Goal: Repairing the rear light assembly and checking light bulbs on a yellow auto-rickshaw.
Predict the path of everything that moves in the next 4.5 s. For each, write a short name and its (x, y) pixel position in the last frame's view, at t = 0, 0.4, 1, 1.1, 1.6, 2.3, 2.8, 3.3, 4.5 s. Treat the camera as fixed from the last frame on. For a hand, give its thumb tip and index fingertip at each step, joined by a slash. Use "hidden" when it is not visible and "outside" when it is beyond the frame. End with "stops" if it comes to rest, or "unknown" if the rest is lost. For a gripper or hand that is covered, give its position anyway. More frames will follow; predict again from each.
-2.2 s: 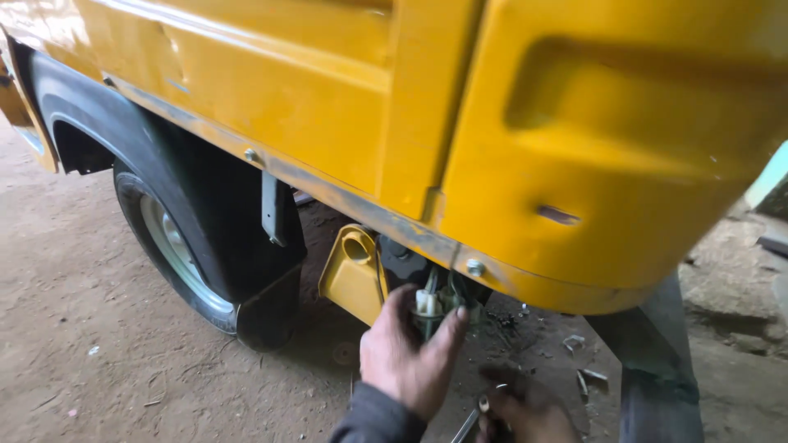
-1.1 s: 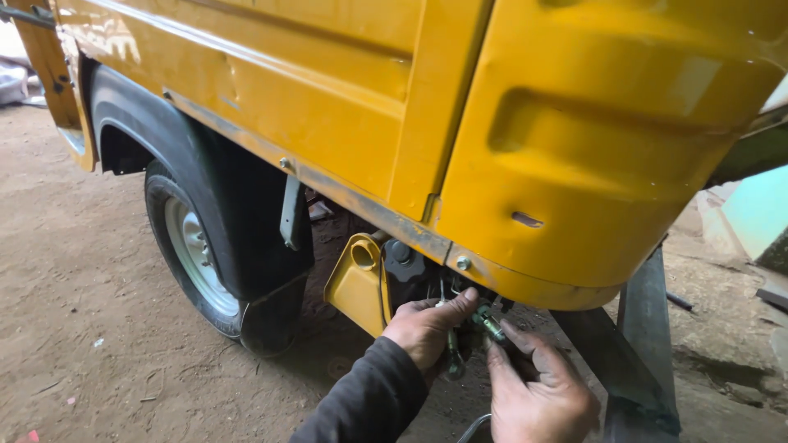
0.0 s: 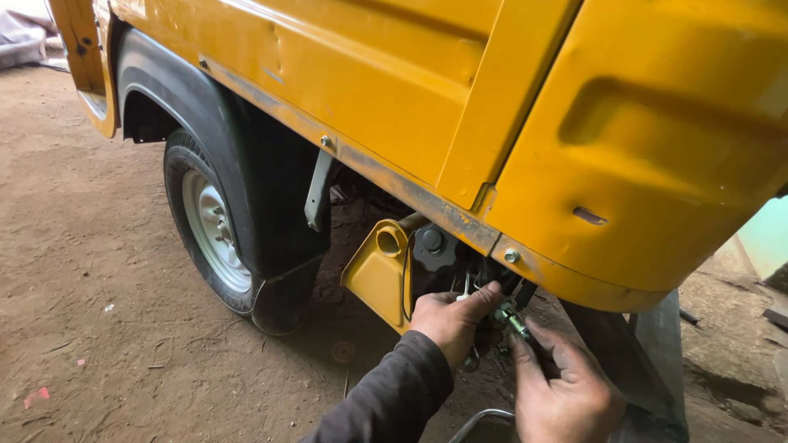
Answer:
small clear light bulb with metal base: (522, 331) (517, 331) (514, 328) (512, 329) (517, 329) (509, 326) (513, 326) (519, 326) (497, 326)
left hand: (495, 285)/(495, 309) (498, 288)/(491, 317) (493, 289)/(489, 312) (492, 288)/(488, 312) (490, 284)/(488, 304) (483, 287)/(487, 295) (482, 287)/(486, 298) (474, 277)/(485, 300) (485, 289)/(486, 308)
right hand: (519, 339)/(533, 321) (514, 340)/(529, 320) (513, 337)/(525, 318) (512, 337)/(524, 318) (530, 334)/(531, 322) (510, 334)/(513, 324) (513, 337)/(518, 325) (522, 334)/(526, 325) (499, 327)/(496, 316)

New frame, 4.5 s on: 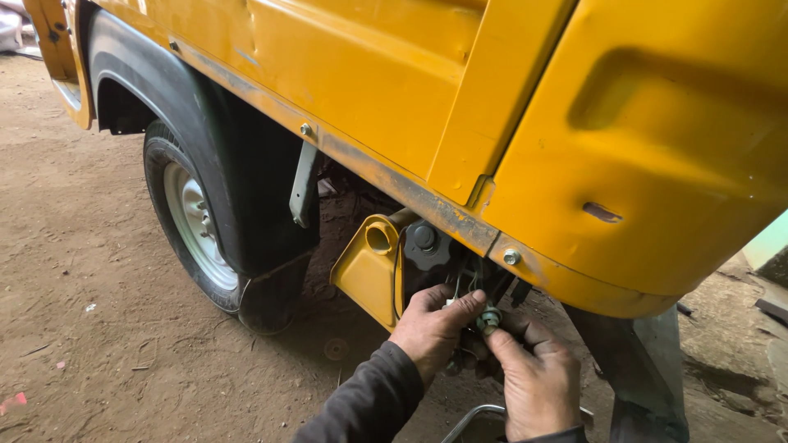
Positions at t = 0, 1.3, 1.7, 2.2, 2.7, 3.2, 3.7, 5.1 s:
right hand: (492, 331)/(489, 319) (500, 335)/(507, 328) (498, 333)/(502, 327) (496, 329)/(512, 323) (490, 330)/(505, 325) (499, 333)/(508, 324) (510, 326)/(505, 326) (512, 323)/(503, 326)

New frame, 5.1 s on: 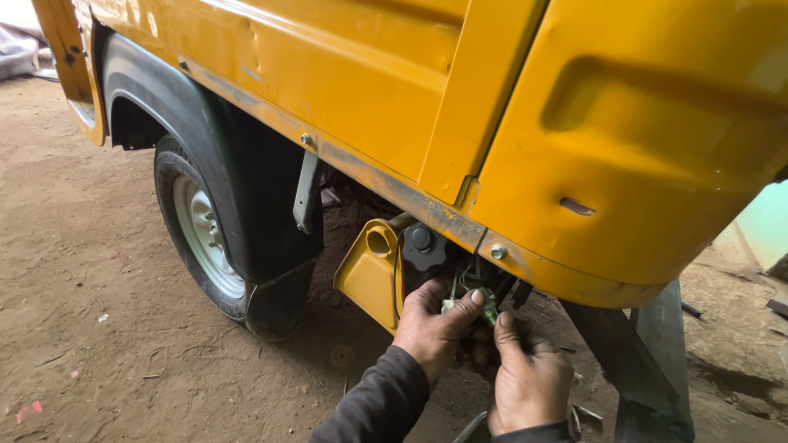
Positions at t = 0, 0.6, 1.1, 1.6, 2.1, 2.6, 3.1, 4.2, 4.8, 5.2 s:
small clear light bulb with metal base: (494, 319) (492, 320) (493, 320) (497, 319) (492, 318) (506, 323) (512, 317) (504, 318) (504, 321) (501, 315)
right hand: (506, 318)/(497, 321) (505, 321)/(492, 326) (511, 323)/(499, 334) (506, 332)/(504, 324) (504, 323)/(503, 323) (523, 321)/(524, 309) (510, 327)/(519, 315) (502, 324)/(510, 315) (500, 320)/(508, 308) (495, 313)/(506, 308)

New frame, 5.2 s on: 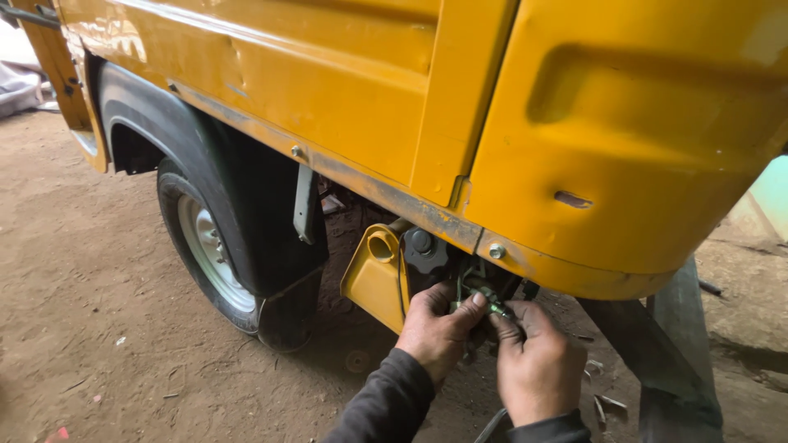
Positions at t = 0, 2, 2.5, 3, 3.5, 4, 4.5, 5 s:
small clear light bulb with metal base: (502, 313) hidden hidden (513, 376) (501, 330) (494, 328) (492, 327) (487, 327)
wired bunch of tail light bulb sockets: (479, 299) hidden (487, 308) (452, 305) (467, 311) (478, 308) stops

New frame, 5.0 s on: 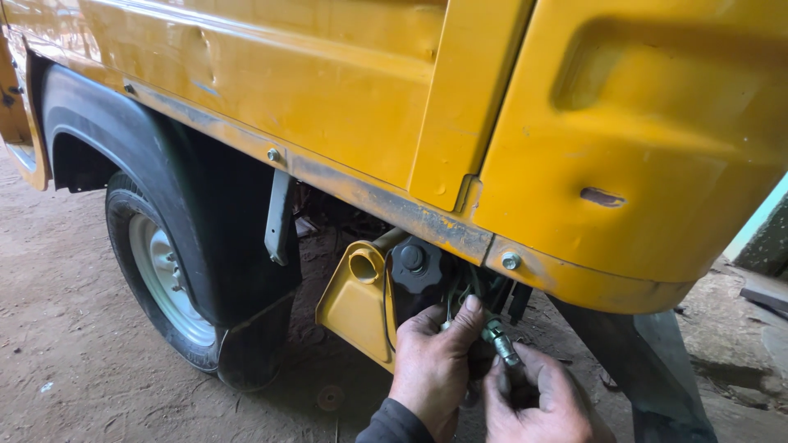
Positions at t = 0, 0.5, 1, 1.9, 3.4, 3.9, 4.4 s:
wired bunch of tail light bulb sockets: (480, 329) (478, 328) (485, 329) (480, 330) hidden hidden (481, 350)
left hand: (474, 300)/(479, 317) (477, 301)/(477, 320) (481, 305)/(483, 319) (495, 310)/(490, 309) unknown
right hand: (492, 364)/(502, 345) (500, 356)/(513, 339) (500, 341)/(513, 332) (508, 344)/(485, 357) unknown

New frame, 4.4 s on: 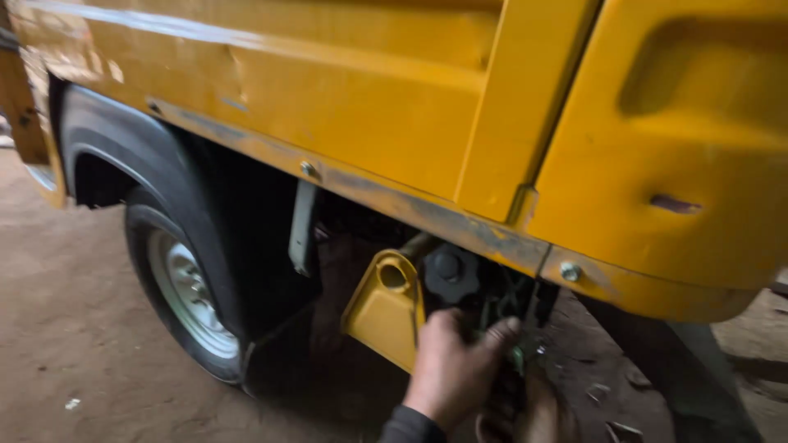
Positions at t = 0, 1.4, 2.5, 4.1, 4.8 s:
small clear light bulb with metal base: hidden (531, 354) (544, 367) (537, 351) (545, 356)
wired bunch of tail light bulb sockets: (508, 347) (540, 339) (546, 341) (538, 333) (544, 337)
left hand: (514, 324)/(492, 331) (536, 328)/(539, 335) (538, 318)/(540, 326) (534, 321)/(530, 328) (550, 322)/(543, 321)

